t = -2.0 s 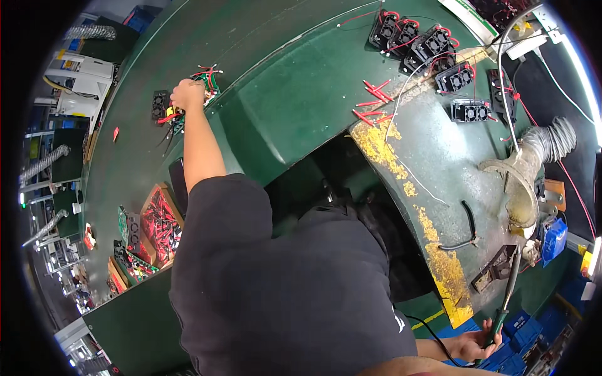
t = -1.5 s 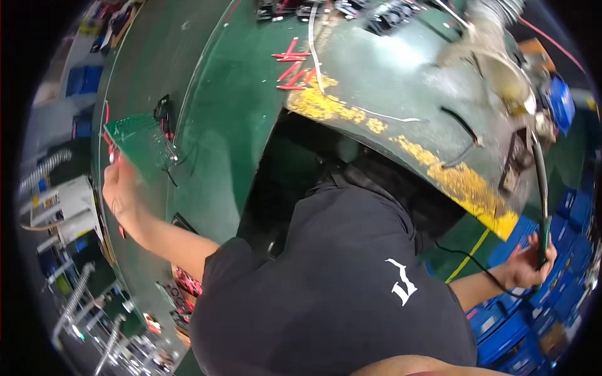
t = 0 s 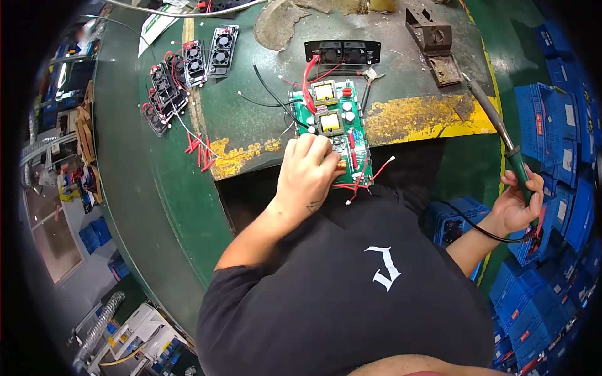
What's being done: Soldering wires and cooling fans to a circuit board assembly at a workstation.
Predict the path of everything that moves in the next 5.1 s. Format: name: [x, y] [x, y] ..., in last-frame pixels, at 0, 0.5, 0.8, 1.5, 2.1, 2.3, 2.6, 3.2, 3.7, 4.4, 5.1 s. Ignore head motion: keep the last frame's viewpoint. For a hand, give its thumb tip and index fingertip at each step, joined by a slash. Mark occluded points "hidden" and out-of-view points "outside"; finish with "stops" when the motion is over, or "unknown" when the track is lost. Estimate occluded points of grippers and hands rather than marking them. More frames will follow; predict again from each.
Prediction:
green circuit board with wires: [333, 132] [318, 133] [306, 130] [337, 116] [357, 85] stops
black dual-fan panel: [342, 53] [341, 52] [340, 51] [328, 39] stops
green-handled soldering iron: [511, 150] [507, 147] [505, 145] [510, 146] [496, 125] [490, 122] [483, 115] [443, 85] [439, 78] [429, 73] [429, 74]
silver solder wire: [254, 153] [254, 153] [254, 153] [254, 153] [265, 132] [244, 146] [254, 133] [352, 51] [355, 57] [353, 52] [353, 52]
left hand: [337, 172]/[336, 158] [328, 171]/[323, 157] [307, 169]/[306, 157] [361, 161]/[357, 145] [266, 137]/[263, 132] [245, 151]/[242, 145] [254, 143]/[252, 128] [353, 62]/[348, 61] [357, 68]/[352, 64] [354, 64]/[351, 60] [353, 63]/[350, 59]
right hand: [538, 198]/[526, 180] [536, 197]/[523, 177] [536, 196]/[523, 176] [540, 196]/[528, 177] [536, 169]/[519, 152] [532, 164]/[515, 149] [528, 155]/[508, 140] [489, 109]/[469, 105] [486, 97]/[467, 94] [477, 91]/[458, 89] [476, 90]/[458, 90]

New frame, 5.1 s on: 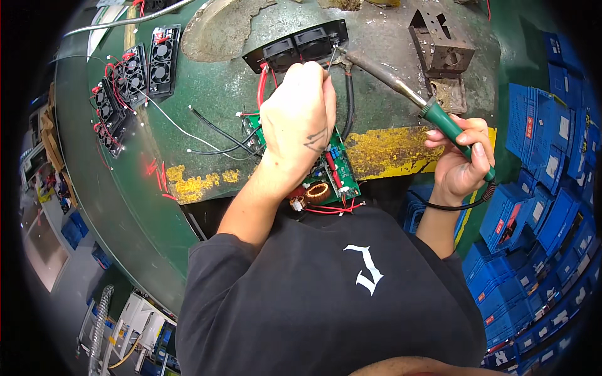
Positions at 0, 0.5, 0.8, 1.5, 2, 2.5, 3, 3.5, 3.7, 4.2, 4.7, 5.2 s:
green-handled soldering iron: [427, 107] [431, 110] [433, 112] [432, 105] [430, 106] [432, 109] [430, 107] [462, 128] [470, 133] [473, 159] [476, 176] [477, 180]
silver solder wire: [328, 70] [328, 68] [320, 80] [326, 62] [328, 65] [321, 78] [313, 92] [227, 194] stops

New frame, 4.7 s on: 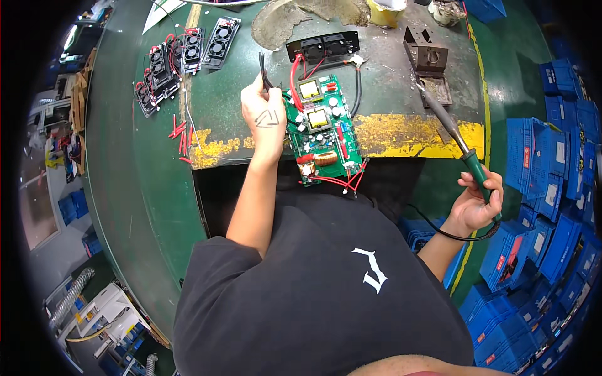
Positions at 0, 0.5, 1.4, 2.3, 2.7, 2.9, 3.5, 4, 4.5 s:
green-handled soldering iron: [467, 152] [468, 159] [478, 174] [476, 166] [469, 158] [465, 153] [467, 168] [462, 162] [457, 159]
left hand: [277, 89]/[275, 75] [270, 77]/[271, 76] [275, 76]/[279, 79] [287, 76]/[287, 79] [318, 83]/[298, 77] [295, 79]/[289, 62] [301, 82]/[299, 74] [321, 74]/[324, 62] [312, 70]/[315, 56]
right hand: [500, 194]/[483, 179] [500, 198]/[484, 185] [503, 214]/[490, 201] [503, 207]/[489, 196] [496, 194]/[483, 185] [495, 190]/[481, 182] [492, 209]/[480, 198] [489, 205]/[476, 194] [487, 203]/[471, 192]

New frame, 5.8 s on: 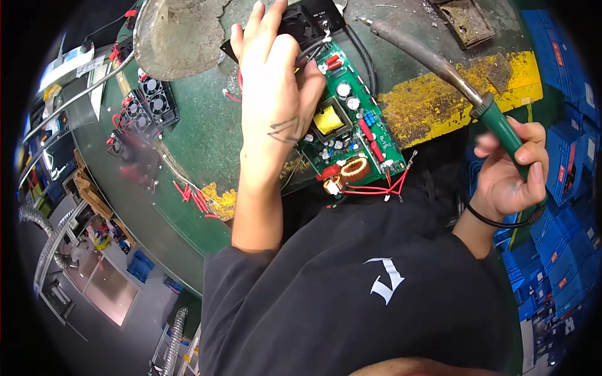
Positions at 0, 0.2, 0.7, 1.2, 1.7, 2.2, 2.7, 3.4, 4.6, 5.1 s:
black dual-fan panel: [290, 25] [289, 24] [293, 16] [295, 14] [297, 16] [300, 19] [294, 24] [296, 24] [300, 21] [302, 19]
green-handled soldering iron: [480, 103] [474, 102] [465, 101] [464, 102] [461, 103] stops
left hand: [332, 76]/[297, 57] [314, 64]/[300, 68] [310, 70]/[292, 69] [309, 67]/[307, 52] [311, 68]/[312, 50] [304, 64]/[312, 48] [320, 72]/[323, 57] [313, 64]/[321, 52] [314, 63]/[311, 61] [318, 64]/[313, 57]
right hand: [542, 171]/[518, 154] [542, 165]/[515, 151] [542, 150]/[510, 145] [541, 148]/[509, 144] [539, 150]/[507, 144] [539, 150]/[507, 147] [535, 141]/[508, 146] [527, 141]/[505, 146] [527, 138]/[504, 143] [526, 137]/[503, 141]

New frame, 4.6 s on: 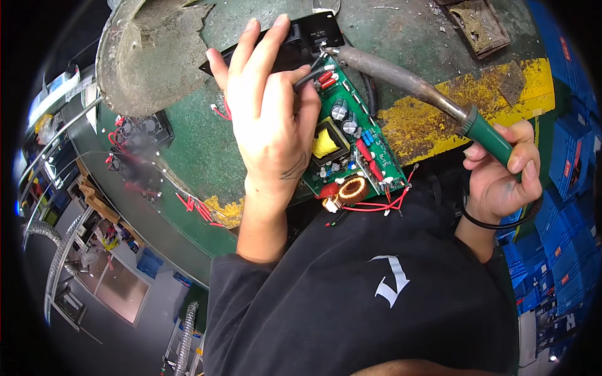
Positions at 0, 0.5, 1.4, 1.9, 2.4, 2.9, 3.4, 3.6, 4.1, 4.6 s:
black dual-fan panel: [280, 45] [282, 43] [282, 48] [279, 48] [281, 43] [281, 41] [278, 40] [279, 41] [276, 36] [281, 30]
green-handled soldering iron: [465, 118] [464, 118] [461, 124] [443, 153] [429, 160] [436, 163] [477, 175] [490, 176] [512, 163] [500, 156]
left hand: [305, 79]/[302, 80] [310, 80]/[304, 74] [312, 85]/[302, 82] [310, 85]/[303, 80] [309, 81]/[299, 78] [312, 78]/[301, 74] [314, 76]/[303, 70] [313, 74]/[304, 68] [296, 77]/[289, 62] [306, 68]/[301, 58]
right hand: [536, 165]/[511, 167] [535, 162]/[510, 164] [536, 168]/[509, 171] [480, 255]/[473, 205] [454, 250]/[454, 210] [467, 267]/[452, 214] [495, 271]/[482, 225] [514, 251]/[500, 227] [535, 234]/[520, 215] [530, 225]/[513, 207]

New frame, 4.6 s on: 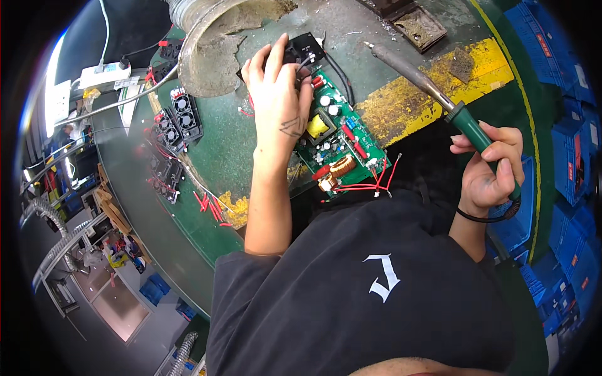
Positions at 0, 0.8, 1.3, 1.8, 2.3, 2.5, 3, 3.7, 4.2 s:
black dual-fan panel: [289, 53] [286, 58] [285, 59] [284, 60] [282, 62] [284, 62] [289, 61] [274, 61] [281, 61]
green-handled soldering iron: [452, 110] [447, 117] [437, 113] [432, 112] [425, 106] [422, 109] [406, 117] [413, 113] [411, 111]
left hand: [305, 79]/[301, 71] [306, 85]/[305, 75] [305, 89]/[301, 73] [314, 74]/[295, 74] [319, 56]/[304, 51] [320, 62]/[305, 56] [313, 82]/[302, 66] [314, 55]/[291, 44] [314, 53]/[293, 46]
right hand: [506, 161]/[484, 152] [506, 164]/[482, 158] [501, 145]/[475, 152] [494, 147]/[468, 152] [483, 135]/[463, 144] [476, 142]/[460, 149] [451, 171]/[440, 158] [463, 162]/[442, 151] [465, 151]/[442, 148]

